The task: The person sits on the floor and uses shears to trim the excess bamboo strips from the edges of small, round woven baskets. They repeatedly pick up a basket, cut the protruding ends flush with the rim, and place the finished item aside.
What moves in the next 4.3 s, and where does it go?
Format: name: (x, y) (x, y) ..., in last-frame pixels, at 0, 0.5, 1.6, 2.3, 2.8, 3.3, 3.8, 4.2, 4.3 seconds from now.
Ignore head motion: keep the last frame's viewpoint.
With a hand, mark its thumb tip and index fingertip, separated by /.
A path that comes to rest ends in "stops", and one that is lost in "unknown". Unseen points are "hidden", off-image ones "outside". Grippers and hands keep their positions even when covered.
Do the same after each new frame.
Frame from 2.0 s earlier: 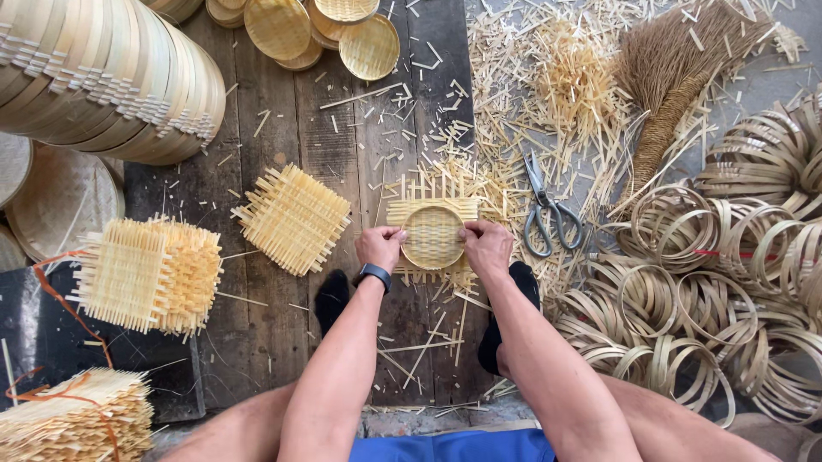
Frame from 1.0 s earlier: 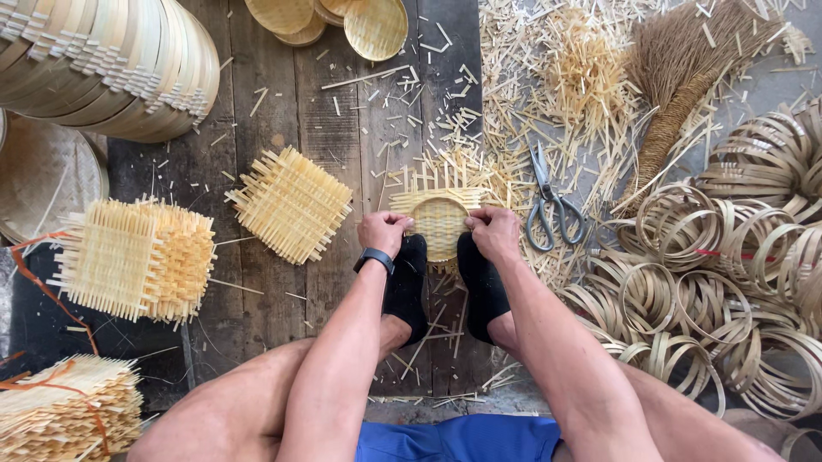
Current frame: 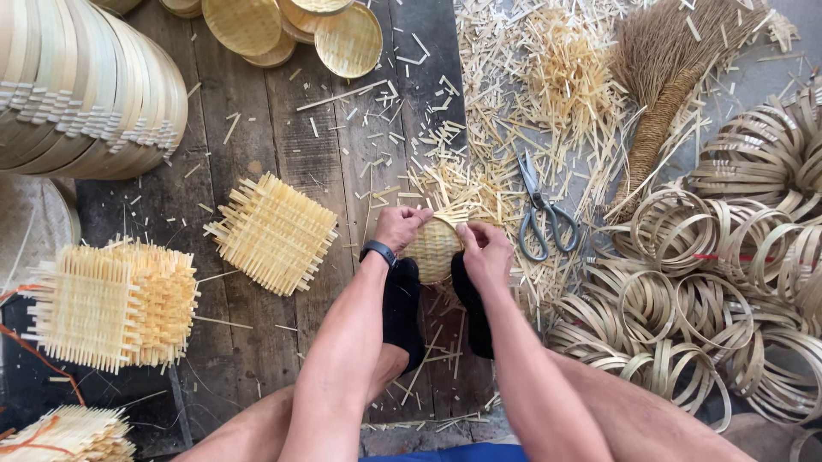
small round woven bamboo basket: (433, 249) (430, 248) (423, 223) (427, 231) (430, 231) (432, 232) (432, 236) stops
metal shears: (541, 209) (541, 209) (520, 231) (485, 245) (493, 238) (486, 233) (480, 234) stops
round wooden mold with block handle: hidden hidden (424, 222) (426, 234) (428, 232) (433, 233) (435, 237) stops
left hand: (430, 212)/(426, 218) (426, 212)/(422, 215) (428, 241)/(428, 215) (443, 241)/(415, 229) (443, 241)/(419, 223) (432, 247)/(433, 219) (444, 249)/(430, 221) (430, 254)/(441, 227) (430, 254)/(442, 227)
right hand: (460, 230)/(464, 233) (455, 223)/(464, 232) (516, 262)/(527, 259) (494, 261)/(517, 254) (512, 248)/(526, 241) (505, 246)/(522, 234) (495, 247)/(514, 231) stops

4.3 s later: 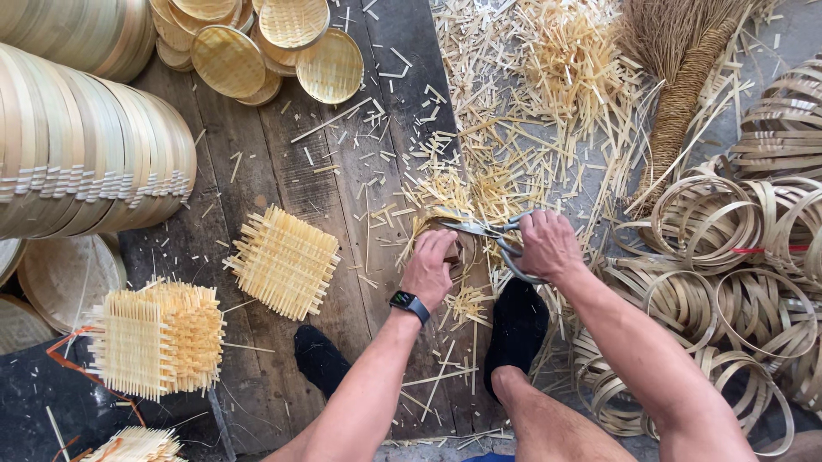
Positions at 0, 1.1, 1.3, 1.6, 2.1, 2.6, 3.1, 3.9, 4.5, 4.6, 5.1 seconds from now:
small round woven bamboo basket: (444, 245) (445, 245) (449, 247) (448, 246) (447, 248) (444, 251) (460, 263) (451, 260) (442, 271) (435, 272) (216, 37)
metal shears: (496, 232) (510, 233) (497, 233) (500, 231) (496, 236) (522, 221) (553, 203) stops
round wooden mold with block handle: (450, 248) (447, 246) (449, 248) (446, 247) (447, 251) (443, 254) (458, 267) (450, 260) (468, 265) (469, 272) (469, 264)
left hand: (443, 261)/(452, 233) (445, 267)/(446, 233) (445, 266)/(451, 233) (457, 262)/(457, 237) (449, 264)/(442, 236) (445, 268)/(443, 237) (438, 247)/(435, 242) (429, 278)/(435, 270) (440, 250)/(444, 242) (432, 247)/(436, 243) (330, 174)/(365, 188)
right hand: (518, 244)/(537, 232) (532, 244)/(552, 232) (524, 242)/(542, 233) (520, 243)/(545, 226) (518, 248)/(538, 229) (544, 234)/(564, 237) (482, 249)/(483, 247) (475, 269)/(480, 275) (463, 269)/(469, 272) (474, 266)/(469, 270) (488, 265)/(474, 270)

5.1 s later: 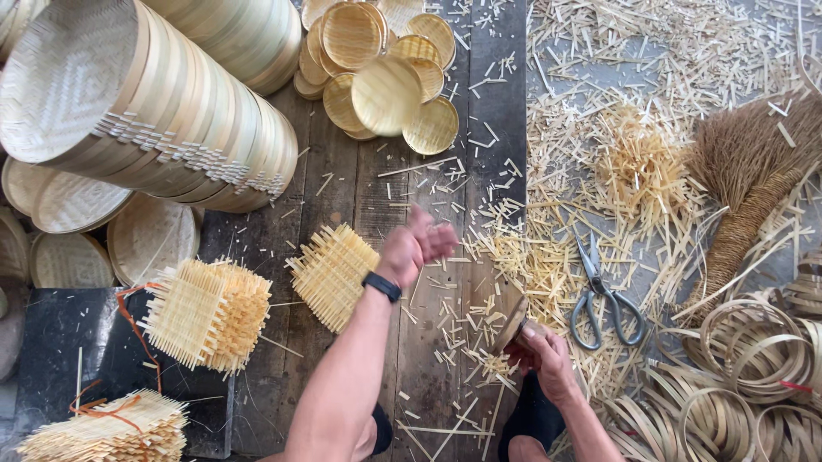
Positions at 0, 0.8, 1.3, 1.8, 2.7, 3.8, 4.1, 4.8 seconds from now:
small round woven bamboo basket: (387, 95) (423, 85) (423, 85) (423, 85) (423, 85) (423, 85) (423, 85) hidden
round wooden mold with block handle: (512, 325) (469, 316) (467, 316) hidden hidden hidden hidden hidden
woven bamboo mat for a small basket: (337, 275) (334, 273) (398, 261) (470, 315) (481, 303) stops
bamboo rim hoop: hidden hidden hidden hidden hidden (547, 367) (527, 373) (488, 322)
left hand: (413, 214)/(436, 233) (360, 313)/(342, 285) (398, 309)/(406, 300) (438, 312)/(428, 300) (434, 293)/(412, 275) (521, 299)/(536, 324) (510, 279)/(508, 331) (460, 277)/(470, 296)
right hand: (530, 331)/(513, 333) (492, 330)/(484, 330) (520, 317)/(507, 315) (504, 325)/(506, 318) (754, 367)/(765, 374) (546, 331)/(550, 314) (533, 335)/(521, 316) (505, 359)/(509, 342)

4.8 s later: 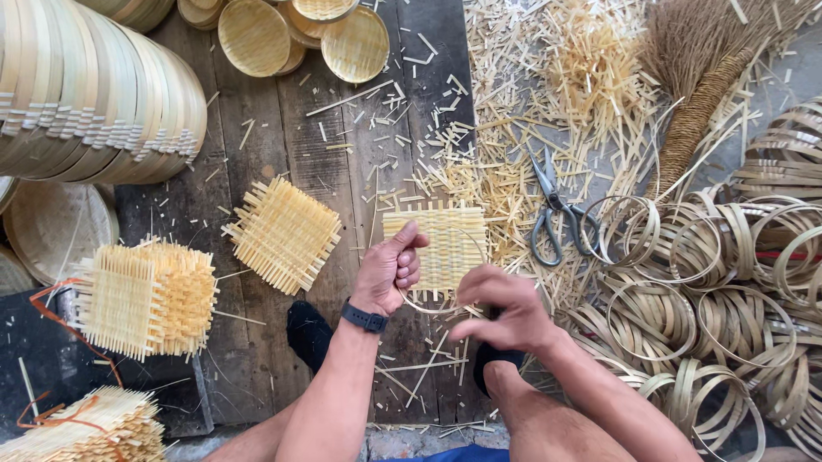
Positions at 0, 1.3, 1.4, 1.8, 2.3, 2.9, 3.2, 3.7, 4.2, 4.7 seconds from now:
bamboo rim hoop: (443, 269) (452, 289) (449, 282) (451, 257) (441, 245) (438, 247) (440, 247) (439, 251) (449, 254) (442, 249)
left hand: (407, 227)/(421, 245) (424, 241)/(420, 260) (420, 236)/(422, 256) (413, 249)/(410, 241) (408, 244)/(401, 238) (408, 247)/(401, 241) (411, 242)/(403, 239) (409, 237)/(403, 236) (441, 218)/(440, 216) (439, 212)/(437, 214)
right hand: (463, 310)/(465, 291) (476, 246)/(477, 270) (485, 252)/(478, 267) (487, 246)/(494, 240) (474, 236)/(476, 229) (470, 238)/(474, 232) (470, 239)/(475, 232) (467, 238)/(473, 234) (437, 282)/(435, 298) (459, 224)/(466, 234)

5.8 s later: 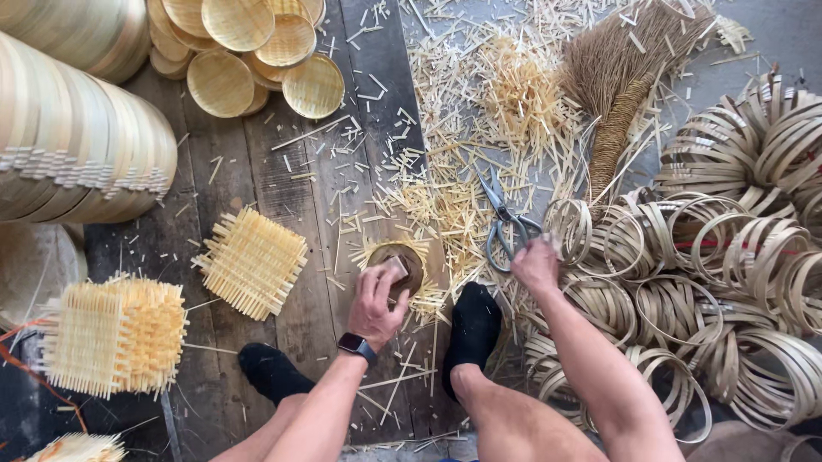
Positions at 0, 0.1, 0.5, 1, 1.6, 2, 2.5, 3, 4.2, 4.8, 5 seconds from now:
metal shears: (503, 218) (503, 218) (503, 236) (467, 248) (464, 242) (460, 238) (471, 245) (487, 240) (460, 247) (474, 250) (465, 253)
round wooden mold with block handle: (394, 268) (392, 267) (405, 250) (407, 252) (415, 257) (414, 253) (415, 258) (416, 259) (416, 265) stops
woven bamboo mat for a small basket: (394, 268) (392, 267) (404, 249) (405, 253) (412, 255) (415, 254) (415, 257) (416, 258) (416, 265) stops
left hand: (405, 295)/(393, 272) (411, 285)/(385, 255) (411, 267)/(404, 236) (416, 268)/(402, 237) (419, 271)/(418, 240) (427, 268)/(425, 240) (415, 272)/(416, 242) (420, 277)/(416, 242) (403, 279)/(421, 251) (414, 280)/(419, 249) (412, 280)/(428, 252)
right hand: (520, 253)/(524, 248) (520, 249)/(537, 236) (506, 269)/(513, 258) (476, 278)/(499, 257) (490, 256)/(501, 249) (477, 260)/(499, 247) (489, 253)/(506, 251) (493, 263)/(518, 243) (475, 265)/(493, 245) (491, 261)/(512, 254) (480, 266)/(503, 248)

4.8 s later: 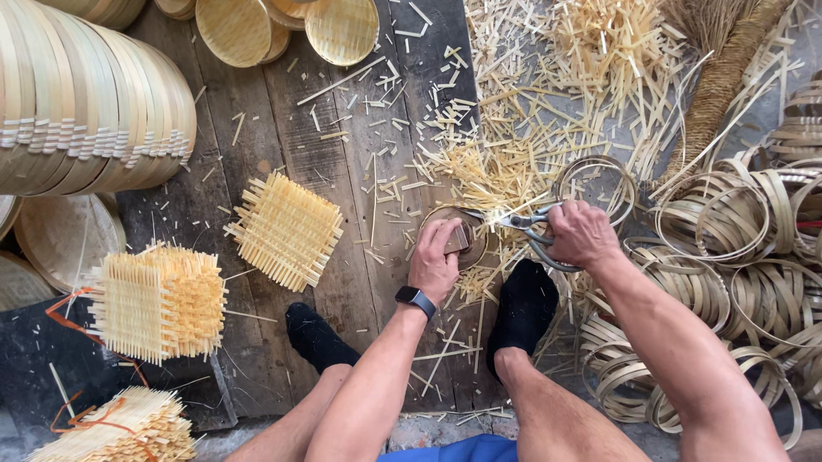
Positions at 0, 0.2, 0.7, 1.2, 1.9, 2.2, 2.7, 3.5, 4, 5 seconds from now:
metal shears: (519, 222) (508, 226) (507, 222) (536, 197) (527, 197) stops
round wooden mold with block handle: (455, 237) (457, 242) (454, 241) (452, 242) (457, 249) (452, 247) (449, 242) (453, 247) (483, 245) (431, 244)
woven bamboo mat for a small basket: (453, 237) (455, 241) (453, 241) (450, 242) (457, 246) (453, 251) (449, 243) (441, 243) (415, 246) outside
left hand: (449, 256)/(455, 223) (447, 257)/(465, 228) (464, 260)/(473, 234) (443, 233)/(429, 210) (440, 225)/(438, 216) (428, 228)/(430, 224) (435, 258)/(438, 257) (432, 257)/(431, 247) (385, 212)/(390, 215) (323, 259)/(280, 230)
right hand: (538, 233)/(563, 225) (525, 239)/(553, 218) (527, 238)/(551, 218) (533, 232)/(567, 214) (485, 233)/(489, 231) (480, 236)/(483, 240) (505, 215)/(498, 237) (465, 248)/(474, 246) (500, 239)/(491, 250) (451, 245)/(444, 246)

